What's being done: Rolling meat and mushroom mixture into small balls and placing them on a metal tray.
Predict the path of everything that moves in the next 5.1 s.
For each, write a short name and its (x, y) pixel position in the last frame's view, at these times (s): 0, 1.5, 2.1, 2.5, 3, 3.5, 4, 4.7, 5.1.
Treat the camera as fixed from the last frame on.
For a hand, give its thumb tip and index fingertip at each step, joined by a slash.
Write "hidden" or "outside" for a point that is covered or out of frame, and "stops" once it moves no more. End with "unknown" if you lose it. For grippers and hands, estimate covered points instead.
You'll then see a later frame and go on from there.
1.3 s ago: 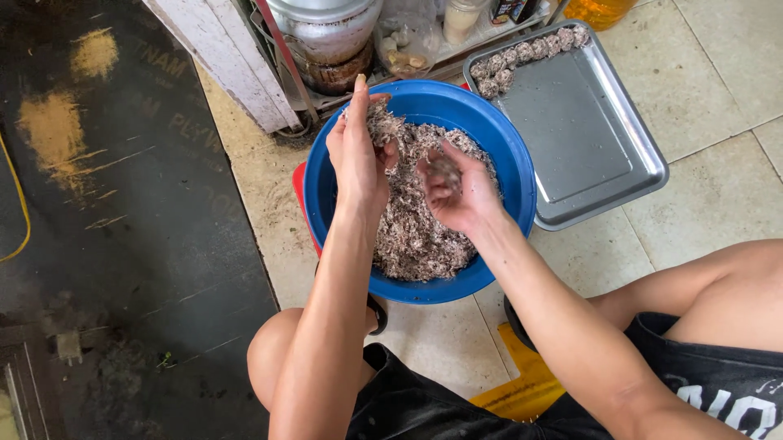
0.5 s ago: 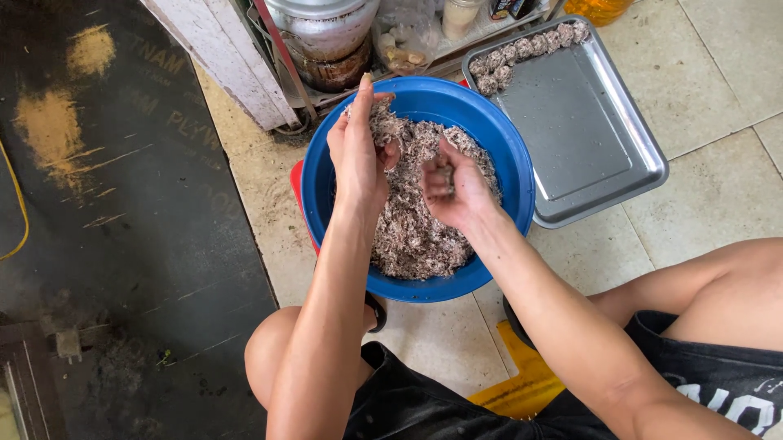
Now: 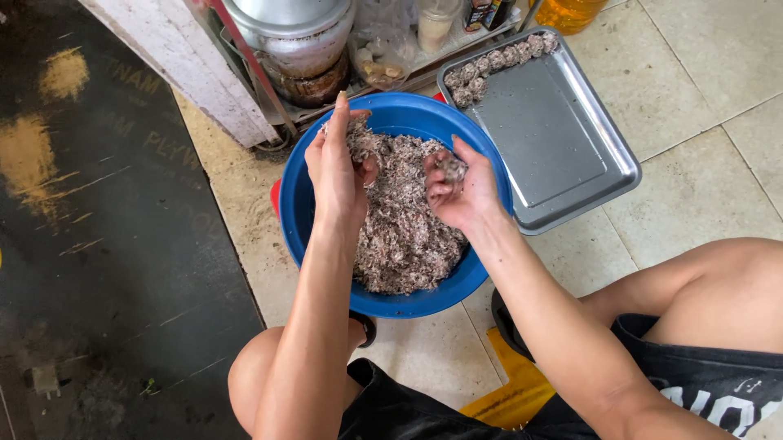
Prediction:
meat and mushroom ball: (451, 169) (498, 71) (489, 82) stops
meat and mushroom ball: hidden hidden (414, 144) (428, 142) (441, 154) (424, 190) (418, 186) (430, 185) (411, 174)
small clump of meat mixture: (361, 142) (368, 129) (390, 152) (393, 164) (362, 138) (357, 130) (359, 129) stops
left hand: (338, 98)/(364, 119) (345, 90)/(377, 113) (380, 128)/(394, 135) (398, 152)/(406, 154) (355, 128)/(355, 132) (353, 124)/(350, 124) stops
right hand: (456, 134)/(445, 152) (492, 66)/(496, 59) (417, 111)/(399, 124) (393, 117)/(405, 148) (447, 109)/(428, 136) (427, 150)/(429, 172) (419, 151)/(411, 163) (428, 152)/(423, 166) (423, 146)/(402, 152)

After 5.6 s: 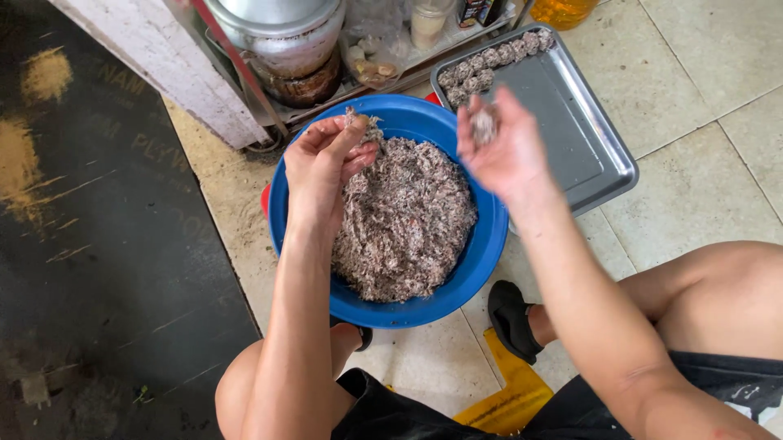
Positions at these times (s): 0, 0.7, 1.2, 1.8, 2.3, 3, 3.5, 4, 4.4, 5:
meat and mushroom ball: (483, 125) (505, 73) stops
meat and mushroom ball: hidden hidden hidden hidden hidden hidden hidden hidden (413, 157) (427, 181)
small clump of meat mixture: (365, 131) (377, 116) (330, 136) (310, 208) (287, 204) hidden hidden hidden hidden hidden
large handful of meat mixture: hidden hidden hidden hidden hidden (383, 226) (376, 227) (387, 217) (381, 200) (351, 195)
left hand: (357, 122)/(353, 122) (373, 111)/(368, 111) (332, 91)/(318, 115) (313, 179)/(310, 195) (281, 180)/(292, 190) (303, 167)/(326, 175) (352, 172)/(393, 170) (359, 182)/(401, 180) (358, 167)/(388, 164) (323, 159)/(361, 157)
right hand: (502, 85)/(476, 103) (508, 62)/(502, 59) (433, 87)/(427, 79) (341, 214)/(358, 174) (342, 213)/(353, 181) (386, 257)/(370, 222) (372, 200)/(376, 176) (359, 190)/(384, 196) (371, 164)/(385, 180) (416, 147)/(411, 156)

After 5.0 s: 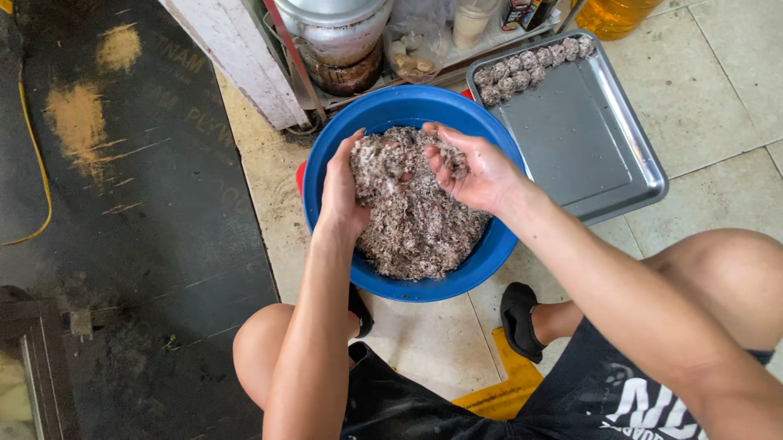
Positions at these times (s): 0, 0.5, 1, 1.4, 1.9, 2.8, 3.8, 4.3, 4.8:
meat and mushroom ball: (451, 159) (432, 164) (443, 165) (460, 168) (472, 162) (499, 105) stops
large handful of meat mixture: (378, 166) (367, 157) (383, 149) (380, 140) (381, 133) (380, 133) (394, 161) (394, 159) (384, 145)
left hand: (356, 129)/(392, 131) (344, 116)/(379, 122) (362, 108)/(391, 109) (357, 99)/(400, 109) (359, 90)/(399, 97) (360, 88)/(381, 84) (370, 121)/(404, 116) (372, 122)/(395, 111) (406, 137)/(410, 126)
right hand: (445, 129)/(439, 135) (439, 149)/(421, 147) (458, 116)/(460, 157) (465, 130)/(462, 160) (481, 126)/(466, 145) (496, 105)/(504, 92) (377, 122)/(395, 142) (403, 101)/(408, 133) (434, 91)/(406, 90)

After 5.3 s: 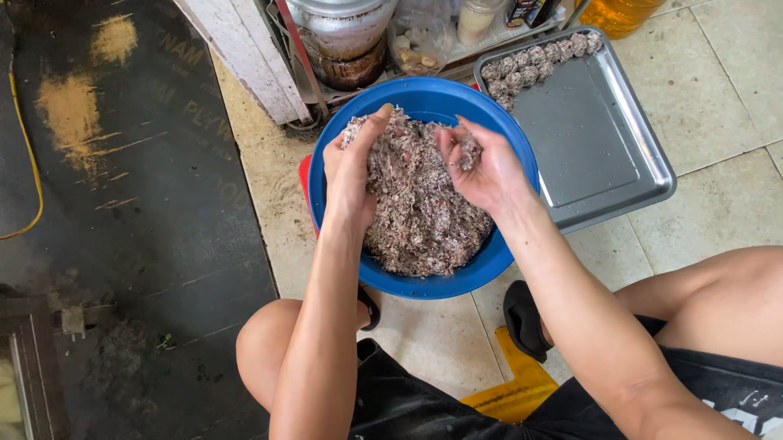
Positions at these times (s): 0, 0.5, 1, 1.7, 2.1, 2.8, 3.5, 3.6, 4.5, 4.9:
meat and mushroom ball: (467, 152) (465, 150) (462, 163) (473, 149) (465, 165) (462, 177) (527, 135) (511, 130) (508, 120) (508, 120)
large handful of meat mixture: (371, 139) (376, 142) (384, 148) (378, 144) (373, 143) (375, 139) (401, 129) (398, 128) (402, 139) (401, 171)
left hand: (381, 116)/(390, 112) (392, 128)/(401, 124) (401, 140)/(410, 128) (402, 148)/(404, 123) (392, 140)/(397, 119) (392, 117)/(400, 123) (419, 104)/(424, 116) (419, 106)/(421, 121) (367, 115)/(403, 112) (385, 118)/(416, 127)
right hand: (460, 109)/(464, 127) (480, 109)/(467, 134) (469, 108)/(470, 148) (466, 114)/(454, 122) (460, 120)/(456, 147) (467, 134)/(467, 159) (528, 97)/(528, 117) (521, 102)/(510, 119) (392, 142)/(413, 101) (387, 122)/(401, 132)

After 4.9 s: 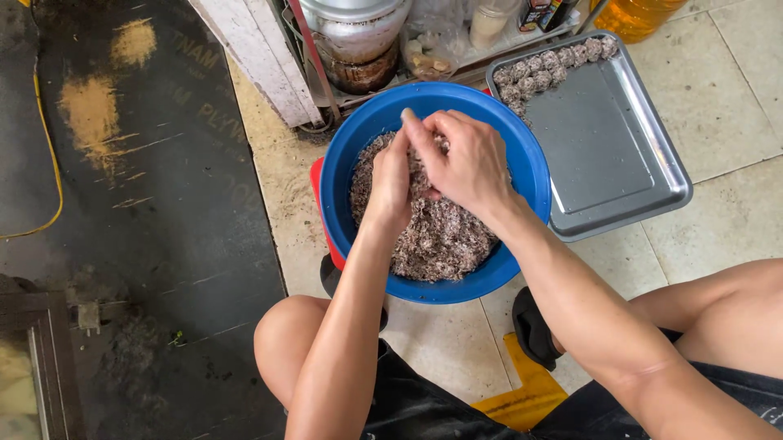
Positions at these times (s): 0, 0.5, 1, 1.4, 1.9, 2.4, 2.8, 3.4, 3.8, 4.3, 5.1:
meat and mushroom ball: hidden (444, 132) (483, 136) (465, 157) (461, 166) (449, 164) (470, 176) (454, 157) (475, 144) (476, 164) (483, 173)
large handful of meat mixture: (418, 171) (420, 167) (399, 152) (400, 149) (398, 148) (401, 151) (400, 149) (416, 171) (403, 155) (400, 152) (401, 145)
left hand: (403, 119)/(433, 128) (399, 116)/(437, 129) (385, 111)/(403, 125) (387, 105)/(405, 120) (383, 103)/(403, 120) (388, 107)/(408, 125) (389, 103)/(408, 120) (389, 105)/(431, 142) (371, 103)/(425, 134) (368, 99)/(417, 121) (373, 95)/(420, 117)
right hand: (407, 122)/(420, 133) (409, 115)/(435, 141) (496, 88)/(477, 121) (467, 125)/(455, 135) (458, 142)/(440, 143) (467, 125)/(450, 142) (477, 137)/(467, 163) (420, 158)/(420, 139) (475, 121)/(460, 120) (466, 131)/(456, 134) (488, 131)/(483, 161)

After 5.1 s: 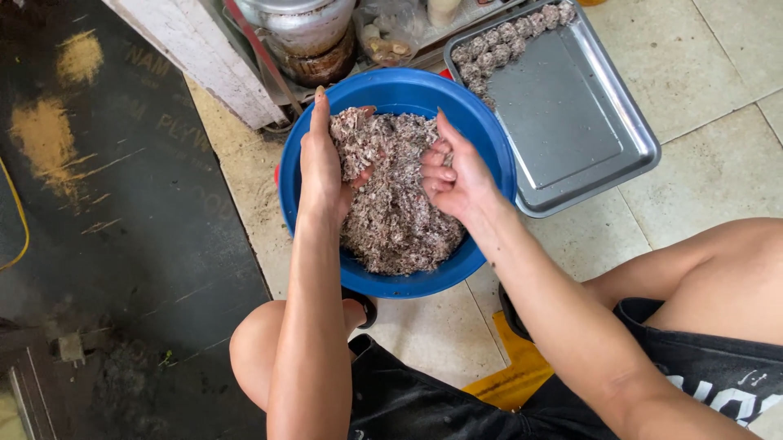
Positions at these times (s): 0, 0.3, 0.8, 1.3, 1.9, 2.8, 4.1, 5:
meat and mushroom ball: (447, 160) (533, 96) (491, 127) (493, 124) stops
meat and mushroom ball: hidden hidden hidden hidden hidden (443, 135) (415, 152) (437, 147)
large handful of meat mixture: (355, 141) (347, 133) (356, 131) (379, 142) (379, 164) (367, 146) (365, 152) (363, 156)
left hand: (317, 91)/(371, 109) (316, 89)/(371, 97) (330, 91)/(375, 98) (363, 99)/(399, 102) (364, 117)/(397, 135) (343, 97)/(384, 124) (341, 96)/(376, 126) (326, 99)/(379, 126)
right hand: (448, 116)/(446, 148) (541, 76)/(525, 80) (493, 117)/(490, 111) (484, 90)/(473, 79) (356, 127)/(377, 138) (461, 87)/(430, 116) (441, 98)/(401, 137) (437, 114)/(424, 114)

